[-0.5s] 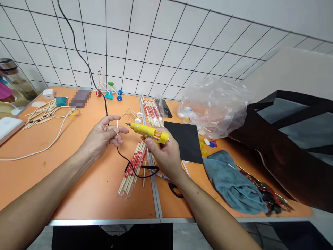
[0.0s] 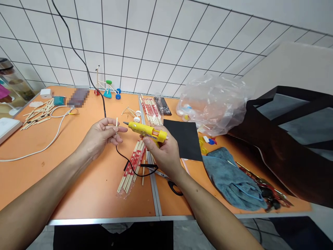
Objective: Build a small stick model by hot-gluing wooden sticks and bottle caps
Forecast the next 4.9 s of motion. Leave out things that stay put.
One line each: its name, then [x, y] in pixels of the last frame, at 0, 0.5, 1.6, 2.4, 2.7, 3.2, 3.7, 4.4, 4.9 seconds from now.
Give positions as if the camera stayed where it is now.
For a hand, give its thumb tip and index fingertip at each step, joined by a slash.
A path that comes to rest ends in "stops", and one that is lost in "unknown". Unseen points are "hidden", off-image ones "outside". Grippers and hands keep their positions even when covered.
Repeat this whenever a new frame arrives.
yellow hot glue gun: [148, 132] [148, 132] [148, 132] [148, 132] [148, 132] [148, 131] [148, 131] [148, 131] [158, 125]
left hand: [122, 128]/[117, 124] [125, 128]/[120, 130] stops
right hand: [142, 135]/[145, 133] [142, 135]/[144, 133] [142, 135]/[145, 132] [143, 135]/[146, 133] [142, 135]/[147, 134] [143, 135]/[148, 134] [142, 135]/[147, 133] [143, 133]/[149, 131] [152, 129]/[156, 127]

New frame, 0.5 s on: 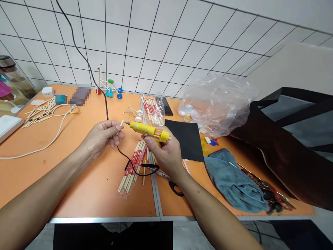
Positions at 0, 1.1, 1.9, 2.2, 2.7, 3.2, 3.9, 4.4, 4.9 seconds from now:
yellow hot glue gun: [150, 132] [150, 132] [150, 132] [150, 131] [150, 131] [150, 131] [150, 131] [161, 125] [152, 130]
right hand: [144, 135]/[146, 133] [144, 135]/[147, 132] [144, 135]/[148, 133] [144, 135]/[149, 134] [144, 134]/[149, 134] [144, 135]/[148, 133] [145, 133]/[150, 131] [154, 129]/[158, 127] [147, 134]/[152, 133]

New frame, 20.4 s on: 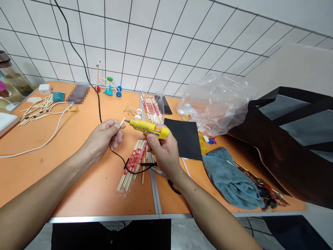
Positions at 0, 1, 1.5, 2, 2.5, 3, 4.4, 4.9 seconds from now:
yellow hot glue gun: [149, 128] [151, 129] [150, 126] [139, 134] [128, 150] [132, 146] [129, 146] [129, 146]
right hand: [147, 131]/[148, 132] [147, 131]/[148, 130] [146, 127]/[150, 128] [136, 132]/[142, 121] [136, 152]/[130, 149] [126, 155]/[126, 158] [128, 160]/[121, 159] [125, 162]/[119, 162]

